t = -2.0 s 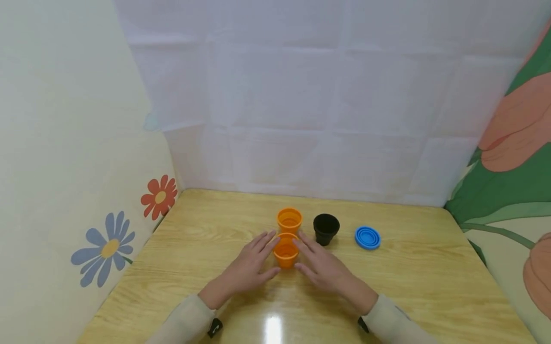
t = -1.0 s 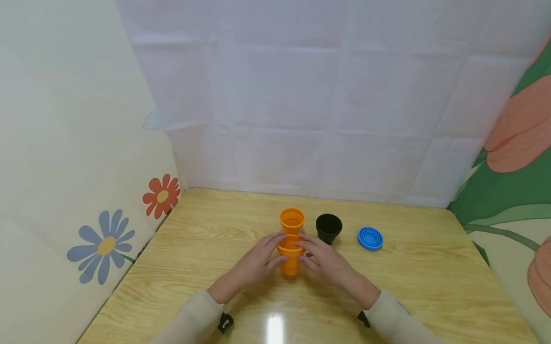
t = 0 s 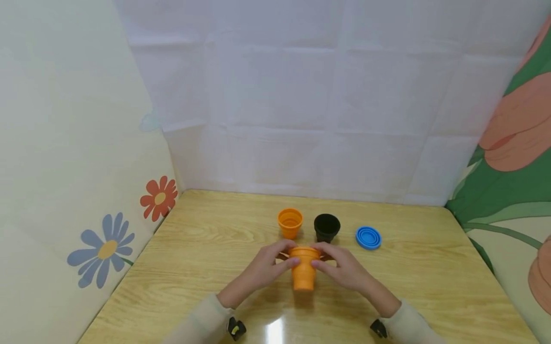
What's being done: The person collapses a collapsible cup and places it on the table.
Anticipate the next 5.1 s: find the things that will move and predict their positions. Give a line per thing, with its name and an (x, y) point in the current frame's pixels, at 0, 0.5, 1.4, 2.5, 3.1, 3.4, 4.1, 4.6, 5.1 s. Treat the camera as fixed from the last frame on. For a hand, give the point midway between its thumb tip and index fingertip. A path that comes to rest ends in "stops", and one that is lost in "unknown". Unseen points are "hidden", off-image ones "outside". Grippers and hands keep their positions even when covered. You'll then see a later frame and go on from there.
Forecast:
orange collapsible cup: (303, 269) (310, 273) (315, 270) (316, 262) (316, 263) (314, 260) (318, 271) (316, 265) (316, 273)
left hand: (282, 252) (289, 255) (289, 257) (291, 252) (290, 252) (287, 249) (294, 256) (290, 251) (293, 257)
right hand: (291, 253) (298, 256) (301, 256) (304, 250) (307, 249) (308, 253) stops

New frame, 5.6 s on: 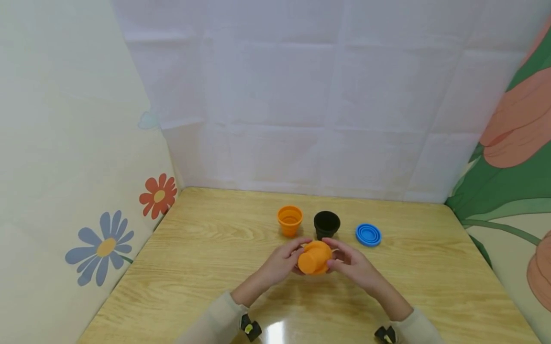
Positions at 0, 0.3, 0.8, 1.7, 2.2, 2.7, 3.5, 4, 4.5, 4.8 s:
orange collapsible cup: (315, 258) (317, 262) (318, 268) (319, 271) (320, 267) (319, 264) (319, 268) (317, 270) (320, 263) (320, 262)
left hand: (290, 243) (292, 249) (294, 251) (294, 257) (293, 256) (293, 250) (297, 254) (296, 259) (297, 251) (296, 250)

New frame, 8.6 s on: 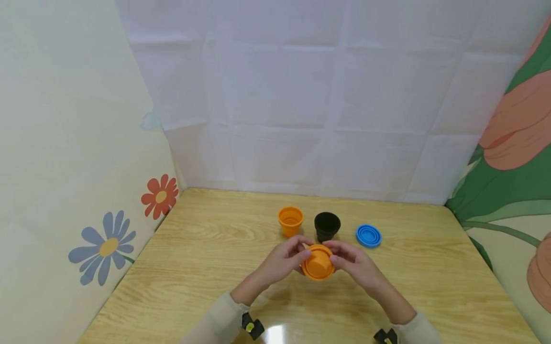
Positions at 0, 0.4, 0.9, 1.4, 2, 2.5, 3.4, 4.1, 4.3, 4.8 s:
left hand: (294, 247) (294, 246) (297, 252) (297, 255) (296, 247) (296, 251) (296, 256) (302, 266) (303, 269) (299, 257)

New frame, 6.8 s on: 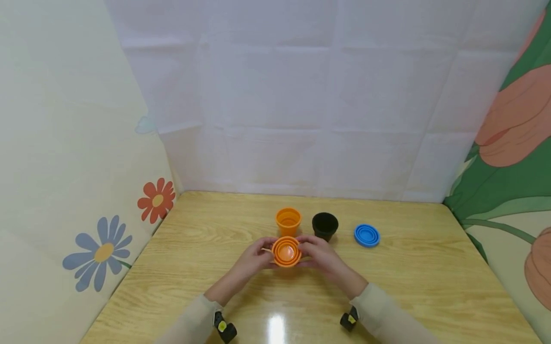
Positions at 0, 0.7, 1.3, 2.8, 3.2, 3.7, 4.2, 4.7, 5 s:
orange collapsible cup: (287, 251) (270, 248) (258, 244) (251, 233) stops
left hand: (260, 247) (243, 244) (232, 241) (220, 228) (237, 220) (259, 220) (264, 220) (263, 224) (262, 224)
right hand: (278, 241) (263, 239) (251, 237) (244, 236) (256, 230) (272, 218) (271, 221) stops

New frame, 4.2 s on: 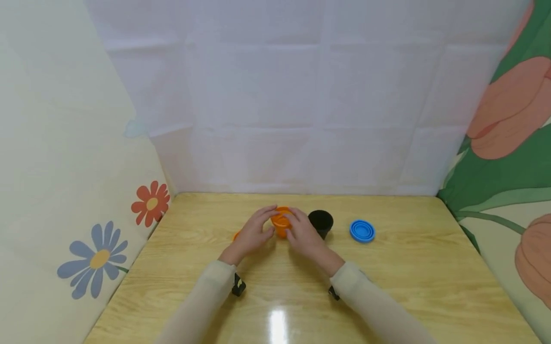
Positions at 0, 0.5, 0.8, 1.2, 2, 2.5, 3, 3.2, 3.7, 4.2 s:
orange collapsible cup: (282, 222) (283, 222) (283, 224) (286, 233) (301, 256) (303, 261) (307, 259) (307, 258) (308, 262) (309, 264)
left hand: (260, 219) (259, 223) (258, 224) (262, 227) (275, 243) (277, 249) (280, 253) stops
right hand: (267, 220) (271, 224) (269, 223) (273, 224) (289, 240) (292, 248) stops

